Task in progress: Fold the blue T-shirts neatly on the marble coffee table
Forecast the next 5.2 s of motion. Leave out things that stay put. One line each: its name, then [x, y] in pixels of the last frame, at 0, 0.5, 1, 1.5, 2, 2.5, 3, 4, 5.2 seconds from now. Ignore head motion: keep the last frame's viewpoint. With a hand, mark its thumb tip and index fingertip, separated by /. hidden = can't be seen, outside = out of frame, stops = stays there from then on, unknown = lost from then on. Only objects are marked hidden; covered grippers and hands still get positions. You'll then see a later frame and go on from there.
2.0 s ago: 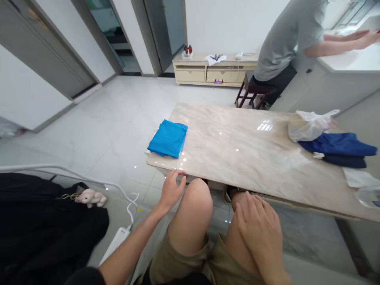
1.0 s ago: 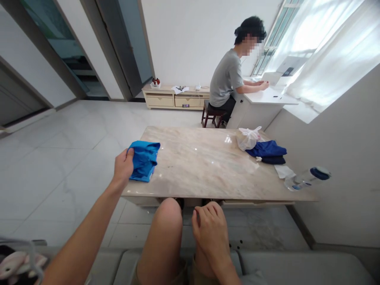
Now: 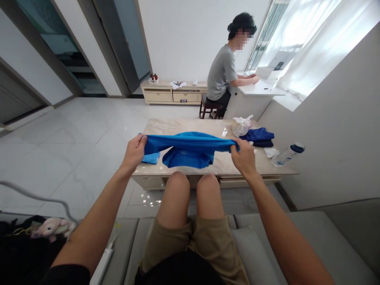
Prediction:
bright blue T-shirt with white logos: [189, 148] [195, 158] [194, 157] [206, 101] [195, 139] [197, 138] [196, 141] [203, 141] [198, 132]
left hand: [146, 134]/[148, 140] [163, 151]/[161, 150] [154, 142]/[152, 143] [153, 95]/[158, 88] [167, 161]/[171, 158] [198, 162]/[199, 160] [215, 149]/[216, 151] [148, 135]/[153, 136] [144, 90]/[151, 86]
right hand: [234, 143]/[229, 140] [242, 139]/[239, 144] [244, 144]/[234, 145] [259, 82]/[255, 77] [227, 161]/[222, 159] [226, 160]/[220, 159] [209, 159]/[210, 157] [250, 139]/[244, 138] [253, 98]/[253, 99]

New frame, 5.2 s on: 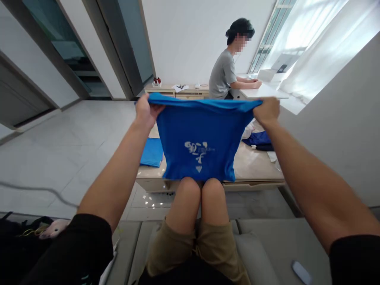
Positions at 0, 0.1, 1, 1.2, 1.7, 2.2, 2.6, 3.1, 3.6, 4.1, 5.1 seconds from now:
bright blue T-shirt with white logos: [201, 136] [201, 102] [197, 144] stops
left hand: [148, 97]/[155, 93] [136, 65]/[149, 64] [175, 157]/[173, 158] [175, 165]/[171, 165] [193, 180]/[198, 180] [194, 182]/[197, 185] [190, 180]/[194, 183] [190, 178]/[193, 183] [190, 179]/[193, 182] [187, 178]/[190, 183] [200, 180]/[202, 184]
right hand: [255, 103]/[255, 104] [268, 75]/[268, 75] [227, 160]/[223, 159] [229, 163]/[228, 162] [205, 184]/[202, 177] [216, 182]/[212, 181] [210, 183]/[206, 180] [216, 183]/[211, 181] [214, 183]/[210, 181] [214, 182]/[209, 181] [223, 187]/[217, 183]

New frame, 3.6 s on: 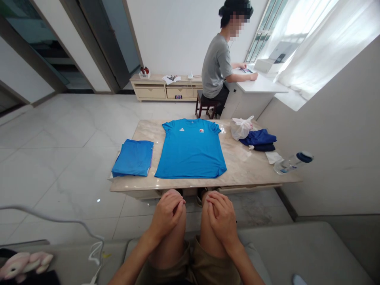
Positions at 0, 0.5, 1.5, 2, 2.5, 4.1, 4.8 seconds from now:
left hand: [181, 201]/[186, 204] [177, 201]/[182, 205] [194, 201]/[196, 205] [193, 203]/[196, 208] [177, 192]/[184, 192] [162, 233]/[164, 223] [177, 176]/[177, 170]
right hand: [211, 202]/[205, 200] [210, 202]/[204, 199] [221, 207]/[213, 203] [218, 206]/[212, 202] [202, 201]/[198, 199] [214, 201]/[208, 195] [211, 180]/[208, 175]

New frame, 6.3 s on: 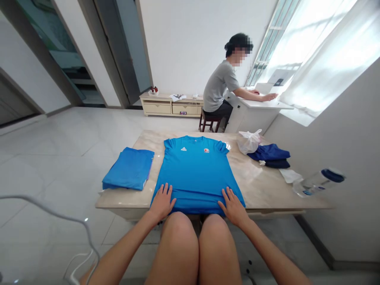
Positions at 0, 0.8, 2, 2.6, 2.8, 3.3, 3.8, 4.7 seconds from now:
bright blue T-shirt with white logos: [196, 174] [198, 171] [197, 178] [197, 182] [197, 185] stops
left hand: [174, 197]/[172, 186] [182, 166]/[181, 159] [175, 179]/[174, 169] [173, 192]/[173, 182] [172, 188]/[173, 183] [169, 182]/[171, 172] [170, 187]/[171, 177] [171, 190]/[174, 179]
right hand: [219, 200]/[222, 192] [209, 166]/[211, 159] [218, 181]/[220, 171] [219, 192]/[220, 183] [221, 192]/[221, 189] [222, 183]/[223, 172] [221, 189]/[222, 177] [222, 192]/[222, 179]

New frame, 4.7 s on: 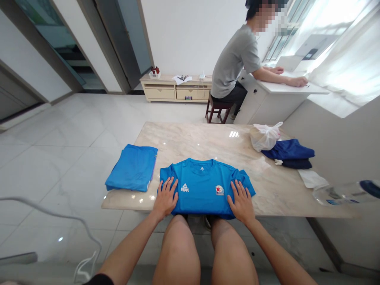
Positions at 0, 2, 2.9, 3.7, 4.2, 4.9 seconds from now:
left hand: [176, 192]/[179, 180] [174, 188]/[175, 179] [175, 188]/[175, 178] [175, 186]/[177, 174] [176, 184]/[177, 173] [175, 193]/[176, 180]
right hand: [230, 195]/[231, 182] [256, 187]/[264, 186] [228, 181]/[225, 177] [219, 185]/[222, 172] [219, 183]/[222, 172] [249, 187]/[255, 181]

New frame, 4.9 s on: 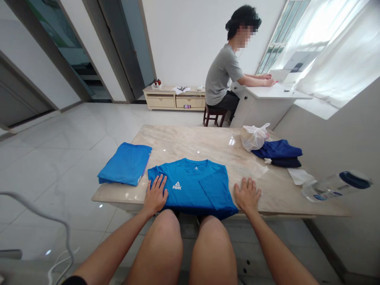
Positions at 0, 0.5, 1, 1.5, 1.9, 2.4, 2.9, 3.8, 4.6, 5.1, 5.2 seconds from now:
left hand: [165, 189]/[167, 177] [165, 189]/[167, 178] [156, 181]/[153, 174] [156, 180]/[155, 172] [171, 193]/[176, 181] [177, 196]/[177, 187] [177, 192]/[179, 193] [180, 183]/[181, 172] [169, 173]/[170, 166] unknown
right hand: [237, 185]/[245, 180] [239, 180]/[246, 175] [239, 180]/[246, 175] [239, 180]/[246, 176] [239, 180]/[246, 176] [239, 180]/[247, 176] [239, 180]/[246, 176] [239, 180]/[246, 176] [236, 177]/[239, 174] [216, 171]/[221, 172] [216, 172]/[221, 172]

